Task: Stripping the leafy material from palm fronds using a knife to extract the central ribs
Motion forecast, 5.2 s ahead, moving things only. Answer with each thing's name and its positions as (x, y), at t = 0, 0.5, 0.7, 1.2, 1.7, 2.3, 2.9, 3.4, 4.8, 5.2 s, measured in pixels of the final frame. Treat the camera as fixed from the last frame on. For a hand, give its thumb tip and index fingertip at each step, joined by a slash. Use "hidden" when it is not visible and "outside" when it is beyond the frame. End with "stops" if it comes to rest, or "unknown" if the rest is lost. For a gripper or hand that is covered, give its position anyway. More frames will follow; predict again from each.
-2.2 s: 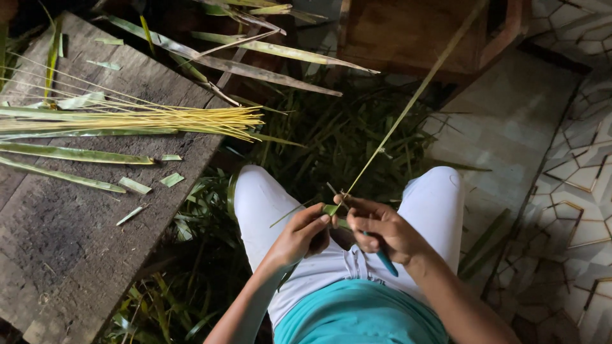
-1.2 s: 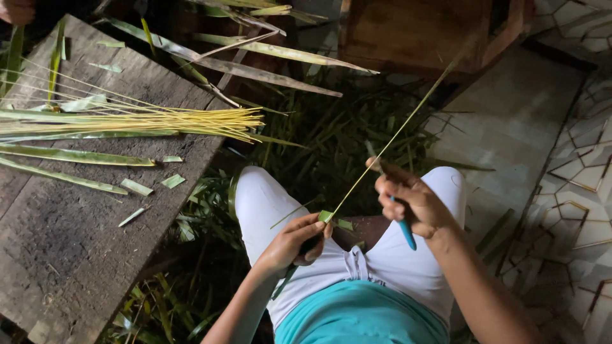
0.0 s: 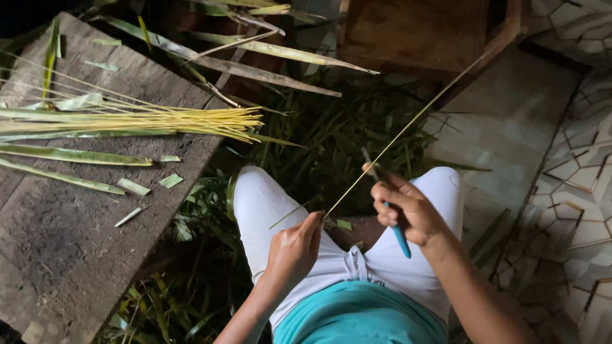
knife with teal handle: (387, 204) (372, 235) (387, 203) (379, 207) (353, 236) (355, 234) (379, 198) (353, 223) (365, 230) (371, 227)
thin yellow palm rib: (397, 138) (398, 127) (395, 136) (401, 127) (402, 118) (410, 130) (392, 130) (401, 112) (394, 118) (400, 125)
left hand: (319, 228)/(322, 223) (327, 226)/(326, 236) (323, 229)/(320, 239) (320, 219)/(333, 223) (332, 218)/(332, 218) (327, 214)/(330, 227) (328, 220)/(325, 225) (328, 214)/(330, 211) (326, 226)/(324, 227) (320, 225)/(316, 228)
right hand: (378, 187)/(374, 178) (358, 222)/(345, 197) (380, 190)/(368, 169) (372, 193)/(362, 189) (345, 229)/(340, 209) (348, 232)/(340, 222) (372, 188)/(371, 168) (344, 215)/(336, 195) (356, 218)/(345, 205) (360, 217)/(345, 188)

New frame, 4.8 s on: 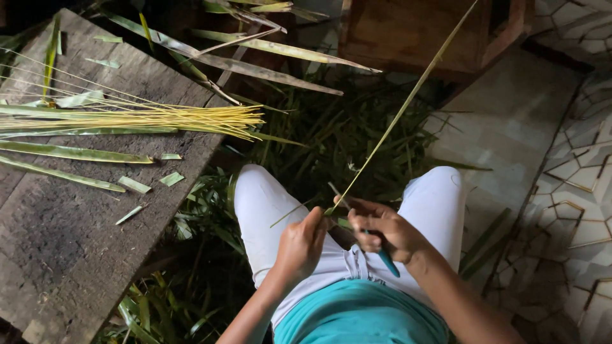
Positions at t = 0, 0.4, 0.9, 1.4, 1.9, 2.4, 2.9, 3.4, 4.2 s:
knife with teal handle: (366, 231) (372, 228) (392, 203) (384, 205) (379, 213) (380, 226) (374, 226) (404, 217) (366, 216)
thin yellow palm rib: (397, 119) (402, 127) (399, 142) (397, 134) (391, 138) (286, 148) (254, 216) (239, 231) (344, 211)
left hand: (327, 227)/(325, 228) (321, 225)/(317, 228) (324, 228)/(315, 233) (321, 218)/(327, 237) (316, 226)/(320, 238) (330, 196)/(331, 191) (325, 195)/(333, 182) (329, 237)/(326, 259) (346, 220)/(350, 208)
right hand: (357, 219)/(347, 205) (361, 218)/(346, 189) (387, 187)/(377, 173) (377, 192)/(365, 173) (371, 201)/(355, 179) (377, 215)/(369, 179) (372, 211)/(364, 183) (407, 214)/(388, 193) (361, 226)/(359, 207)

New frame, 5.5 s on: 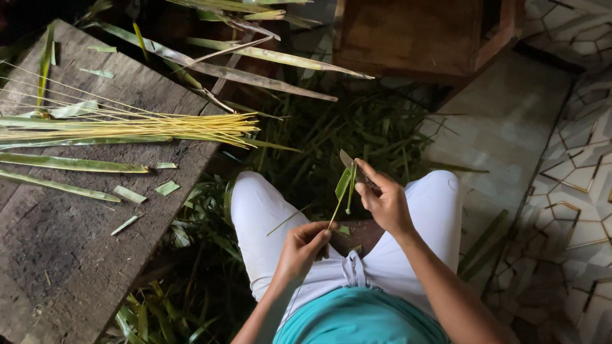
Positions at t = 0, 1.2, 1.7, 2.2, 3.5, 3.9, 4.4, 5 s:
knife with teal handle: (363, 178) (362, 201) (361, 189) (345, 195) (372, 188) (356, 235) (372, 208) (365, 236)
thin yellow palm rib: (327, 231) (325, 219) (326, 221) (323, 220) (323, 228) (325, 218) (326, 225) (334, 221)
left hand: (329, 233)/(338, 228) (330, 225)/(335, 213) (324, 233)/(329, 220) (323, 232)/(325, 222) (321, 243)/(325, 231) (325, 225)/(327, 216) (324, 241)/(327, 227) (332, 233)/(336, 224)
right hand: (357, 189)/(357, 161) (353, 191)/(346, 180) (350, 178)/(346, 158) (337, 179)/(331, 169) (363, 173)/(355, 156) (346, 223)/(337, 202) (363, 194)/(349, 179) (354, 223)/(345, 206)

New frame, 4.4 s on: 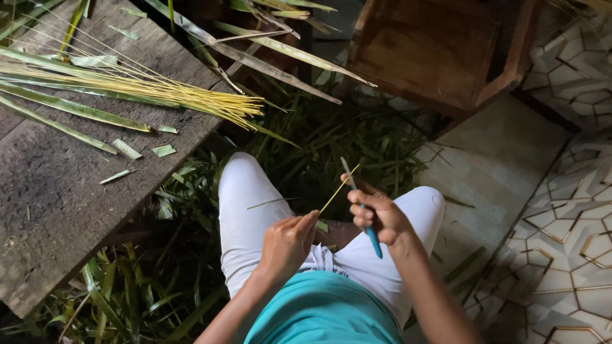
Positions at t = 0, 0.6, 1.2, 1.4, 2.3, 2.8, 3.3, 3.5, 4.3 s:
knife with teal handle: (362, 207) (351, 231) (371, 200) (377, 209) (374, 196) (349, 236) (398, 193) (357, 237) (346, 207)
thin yellow palm rib: (317, 214) (325, 211) (315, 224) (309, 218) (313, 221) (322, 214) (308, 228) (315, 218) hidden
left hand: (312, 228)/(317, 215) (321, 223)/(326, 215) (308, 236)/(313, 224) (302, 231)/(308, 220) (309, 232)/(314, 224) (316, 225)/(326, 220) (301, 239)/(306, 229) (310, 227)/(313, 219) (343, 228)/(347, 230)
right hand: (356, 192)/(346, 177) (343, 217)/(337, 200) (367, 184)/(363, 164) (370, 191)/(365, 170) (369, 179)/(364, 173) (341, 225)/(330, 202) (396, 180)/(387, 160) (347, 221)/(339, 198) (337, 221)/(338, 186)

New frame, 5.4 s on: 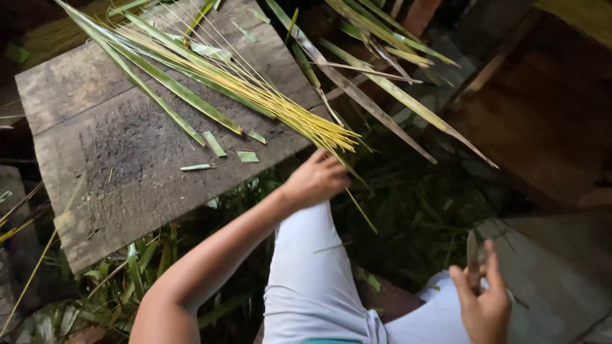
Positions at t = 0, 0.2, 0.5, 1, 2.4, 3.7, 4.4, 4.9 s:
knife with teal handle: (473, 272) (460, 269) (454, 261) (439, 263) (405, 299) (420, 313) (410, 294) (445, 292)
thin yellow palm rib: (346, 189) (306, 148) (293, 115) hidden hidden hidden hidden hidden
long green palm leaflet: (164, 79) (164, 79) (164, 79) (186, 79) (500, 152) (586, 237) (543, 206) (528, 210)
left hand: (338, 186)/(343, 183) (308, 144)/(316, 141) (307, 130)/(315, 128) (248, 112)/(220, 96) (371, 255)/(376, 235) (407, 284)/(404, 290) (402, 278)/(400, 281) (385, 284)/(389, 288)
right hand: (454, 275)/(490, 243) (443, 277)/(459, 248) (439, 268)/(454, 240) (426, 271)/(439, 246) (397, 304)/(403, 266) (411, 310)/(406, 294) (408, 294)/(413, 265) (439, 272)/(445, 242)

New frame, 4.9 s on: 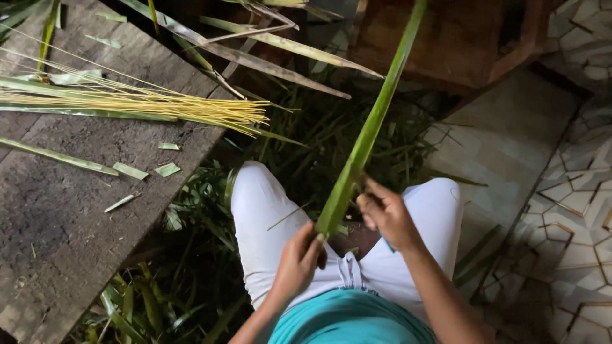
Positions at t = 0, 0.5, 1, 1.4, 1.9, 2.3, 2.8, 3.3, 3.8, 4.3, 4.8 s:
knife with teal handle: (375, 216) (376, 211) (348, 227) (338, 242) (367, 203) (344, 233) (369, 203) (344, 234) (355, 221) (360, 220) (344, 227)
long green palm leaflet: (376, 117) (383, 120) (375, 124) (334, 121) (366, 155) (348, 159) (354, 178) (330, 194) (318, 225) (313, 233) (308, 226)
left hand: (321, 238)/(327, 238) (308, 246)/(313, 247) (309, 228)/(311, 199) (309, 235)/(306, 211) (277, 259)/(278, 233) (325, 236)/(320, 195) (296, 258)/(297, 248) (322, 230)/(330, 206) (316, 261)/(312, 225) (315, 247)/(321, 244) (313, 232)/(327, 222)
right hand: (362, 202)/(359, 173) (374, 194)/(368, 183) (340, 212)/(338, 185) (325, 222)/(318, 195) (366, 183)/(365, 166) (335, 216)/(332, 188) (368, 188)/(365, 165) (336, 221)/(332, 194) (350, 212)/(348, 184) (357, 211)/(354, 186) (338, 219)/(336, 188)

